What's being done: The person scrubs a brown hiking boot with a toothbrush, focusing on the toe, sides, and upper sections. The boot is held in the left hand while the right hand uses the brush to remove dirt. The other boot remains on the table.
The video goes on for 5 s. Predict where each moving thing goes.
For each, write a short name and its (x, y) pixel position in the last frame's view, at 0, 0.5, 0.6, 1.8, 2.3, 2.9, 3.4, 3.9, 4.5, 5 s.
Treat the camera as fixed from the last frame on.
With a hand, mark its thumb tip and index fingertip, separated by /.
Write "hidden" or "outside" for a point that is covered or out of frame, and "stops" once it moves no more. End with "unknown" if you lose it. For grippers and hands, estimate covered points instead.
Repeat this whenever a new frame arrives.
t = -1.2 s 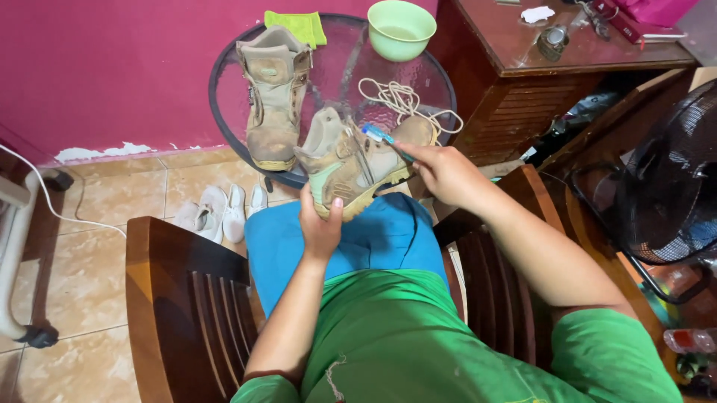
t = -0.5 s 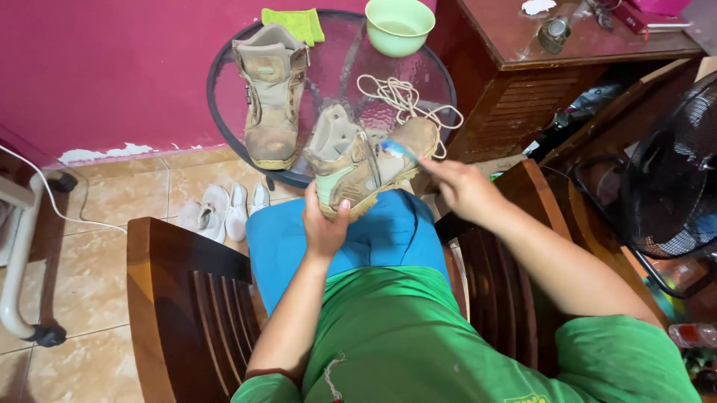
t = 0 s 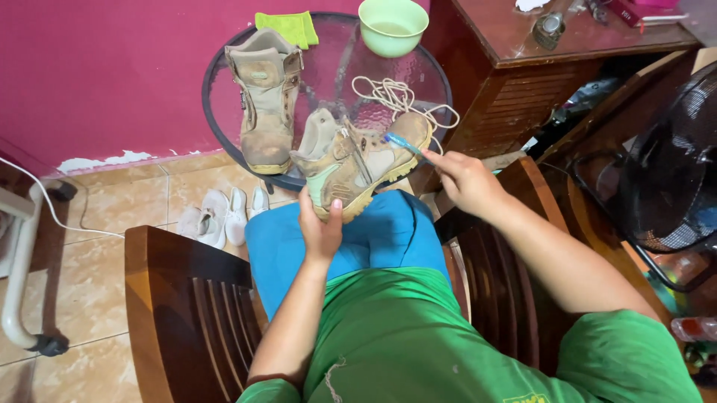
blue toothbrush: (414, 150) (418, 136) (398, 161) (411, 156) (399, 166) (428, 144) (445, 125) (428, 134) (412, 156) (427, 142)
left hand: (339, 197)/(316, 177) (341, 197)/(315, 177) (345, 199)/(316, 177) (342, 194)/(316, 177) (330, 190)/(311, 176) (330, 194)/(309, 174) (316, 194)/(298, 170) (319, 193)/(298, 170) (343, 204)/(312, 172) (343, 206)/(312, 173)
right hand: (443, 172)/(424, 157) (437, 166)/(422, 150) (428, 182)/(409, 168) (440, 180)/(422, 162) (428, 187)/(410, 168) (454, 163)/(438, 149) (471, 150)/(453, 132) (451, 161)/(434, 142) (440, 173)/(421, 156) (456, 164)/(433, 141)

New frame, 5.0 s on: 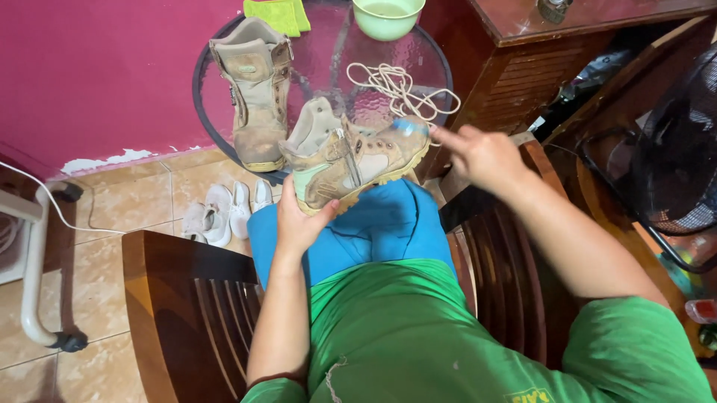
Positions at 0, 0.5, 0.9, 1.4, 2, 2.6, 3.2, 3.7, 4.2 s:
brown hiking boot: (347, 154) (341, 150) (340, 149) (352, 157) (351, 156) (355, 155) (351, 153) (353, 155) (370, 139)
blue toothbrush: (425, 131) (414, 147) (417, 140) (438, 132) (413, 142) (431, 113) (427, 140) (446, 117) (436, 126)
left hand: (340, 202)/(307, 168) (329, 190)/(301, 168) (330, 190)/(302, 168) (344, 204)/(311, 168) (346, 206)/(310, 167) (351, 210)/(314, 166) (349, 202)/(311, 165) (348, 204)/(313, 164) (333, 173)/(311, 126)
right hand: (456, 153)/(431, 130) (431, 162)/(423, 151) (433, 155)/(426, 145) (472, 147)/(455, 134) (447, 158)/(426, 145) (457, 139)/(441, 122) (450, 154)/(437, 140) (461, 131)/(450, 118) (428, 163)/(431, 129)

